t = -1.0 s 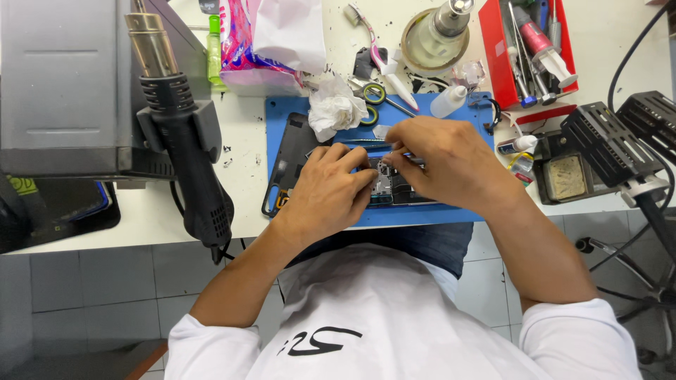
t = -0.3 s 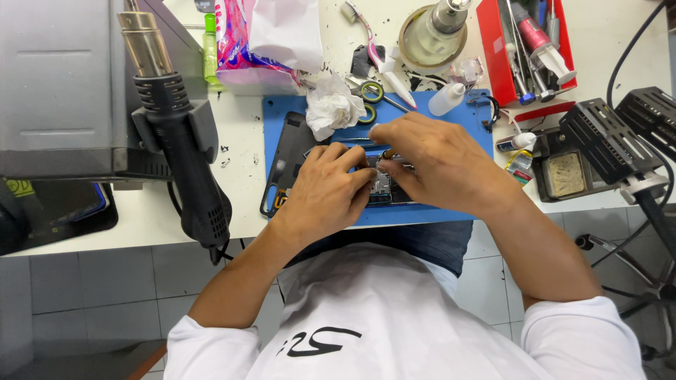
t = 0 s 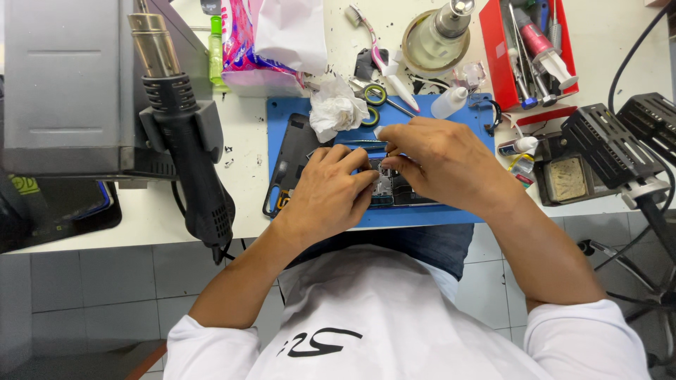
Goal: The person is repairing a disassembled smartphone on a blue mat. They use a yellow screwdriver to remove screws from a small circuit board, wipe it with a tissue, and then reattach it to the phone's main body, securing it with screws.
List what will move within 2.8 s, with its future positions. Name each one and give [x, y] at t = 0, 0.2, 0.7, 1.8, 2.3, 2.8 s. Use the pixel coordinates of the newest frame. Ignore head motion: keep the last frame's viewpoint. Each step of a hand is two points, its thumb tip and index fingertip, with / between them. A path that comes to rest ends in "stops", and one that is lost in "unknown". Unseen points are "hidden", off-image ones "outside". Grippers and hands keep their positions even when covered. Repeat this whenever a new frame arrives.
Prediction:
yellow screwdriver: [392, 153] [389, 151] [432, 132] [436, 131] [443, 131] [460, 132]
left hand: [369, 189]/[372, 183] [368, 187]/[374, 180] [373, 170]/[377, 163] [386, 157]/[387, 158] [390, 163]/[391, 164] [381, 146]/[389, 156]
right hand: [391, 157]/[383, 144] [387, 154]/[388, 153] [415, 134]/[425, 100] [417, 129]/[433, 96] [426, 130]/[443, 96] [456, 125]/[481, 95]

